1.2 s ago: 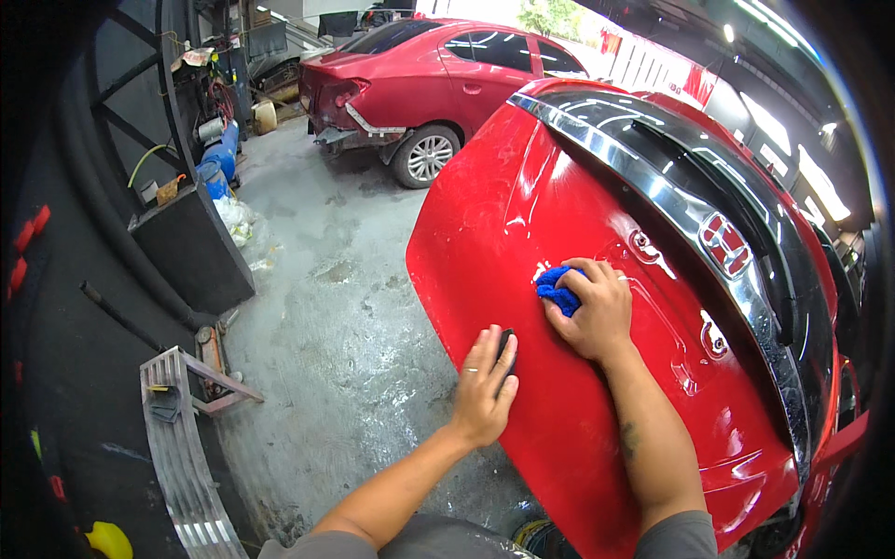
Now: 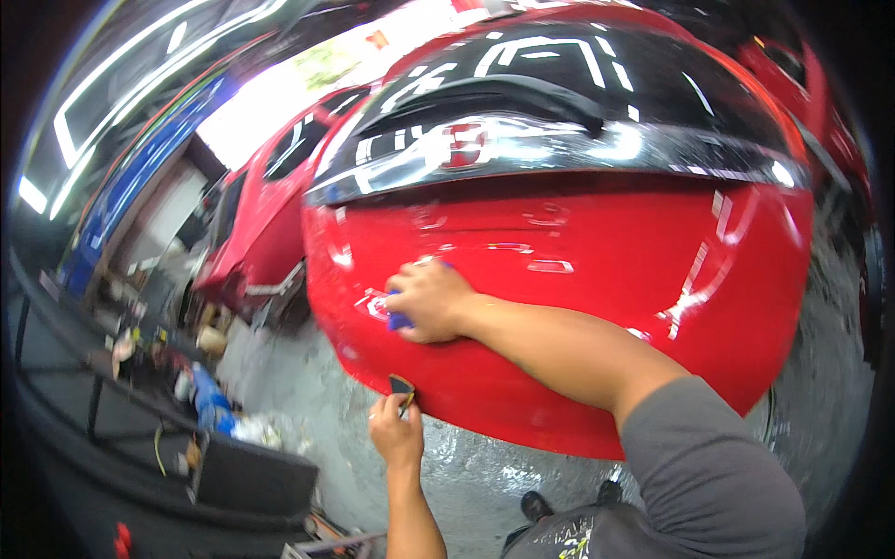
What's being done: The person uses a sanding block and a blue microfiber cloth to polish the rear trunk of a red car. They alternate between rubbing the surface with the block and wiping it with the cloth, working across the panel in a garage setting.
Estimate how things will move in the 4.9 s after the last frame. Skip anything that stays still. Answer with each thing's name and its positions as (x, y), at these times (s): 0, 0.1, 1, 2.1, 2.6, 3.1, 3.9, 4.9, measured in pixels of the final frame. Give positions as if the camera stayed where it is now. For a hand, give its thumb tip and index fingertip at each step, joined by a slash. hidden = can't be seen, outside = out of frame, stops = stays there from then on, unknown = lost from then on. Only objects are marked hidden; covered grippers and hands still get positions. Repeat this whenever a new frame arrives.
black sanding block: (401, 390) (403, 386) (364, 332) (427, 331) (435, 341) (416, 334) (520, 368) (471, 397)
blue microfiber cloth: (400, 310) (407, 308) (414, 314) (420, 307) (421, 306) (421, 298) (415, 286) (409, 317)
left hand: (410, 404)/(405, 400) (420, 400)/(414, 401) (382, 333)/(356, 329) (449, 340)/(413, 324) (462, 355)/(422, 338) (446, 347)/(406, 333) (560, 382)/(505, 368) (501, 399)/(460, 398)
right hand: (406, 331)/(396, 309) (415, 327)/(397, 307) (418, 327)/(412, 311) (424, 324)/(418, 306) (426, 322)/(419, 306) (423, 308)/(418, 295) (418, 300)/(414, 282) (412, 331)/(406, 312)

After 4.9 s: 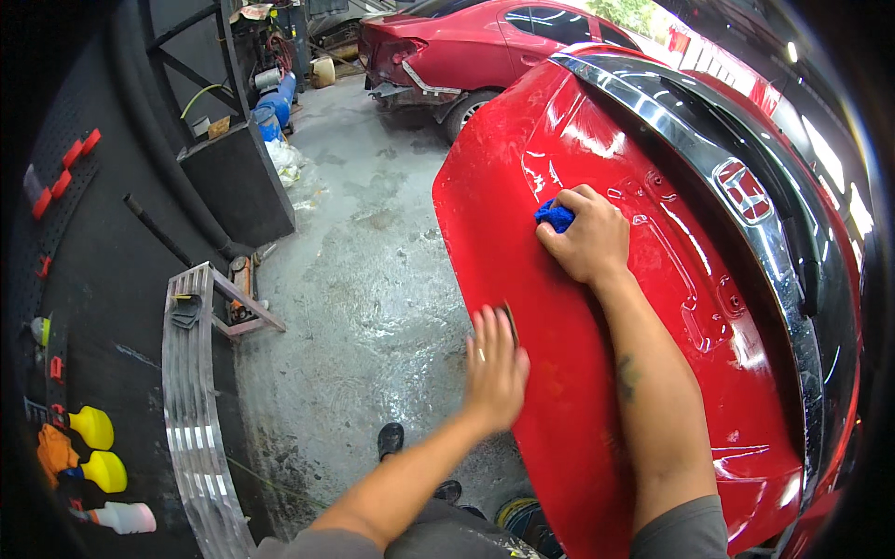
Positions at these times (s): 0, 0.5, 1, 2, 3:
black sanding block: (506, 324) (476, 253) (476, 231) (464, 189) (454, 178)
blue microfiber cloth: (557, 215) (559, 216) (538, 169) stops
left hand: (524, 355)/(498, 315) (493, 275)/(469, 245) (487, 251)/(469, 225) (472, 208)/(459, 187) (470, 194)/(451, 178)
right hand: (547, 227)/(558, 209) (551, 226)/(561, 209) (530, 175)/(545, 163) (530, 176)/(540, 164) (531, 173)/(538, 161)

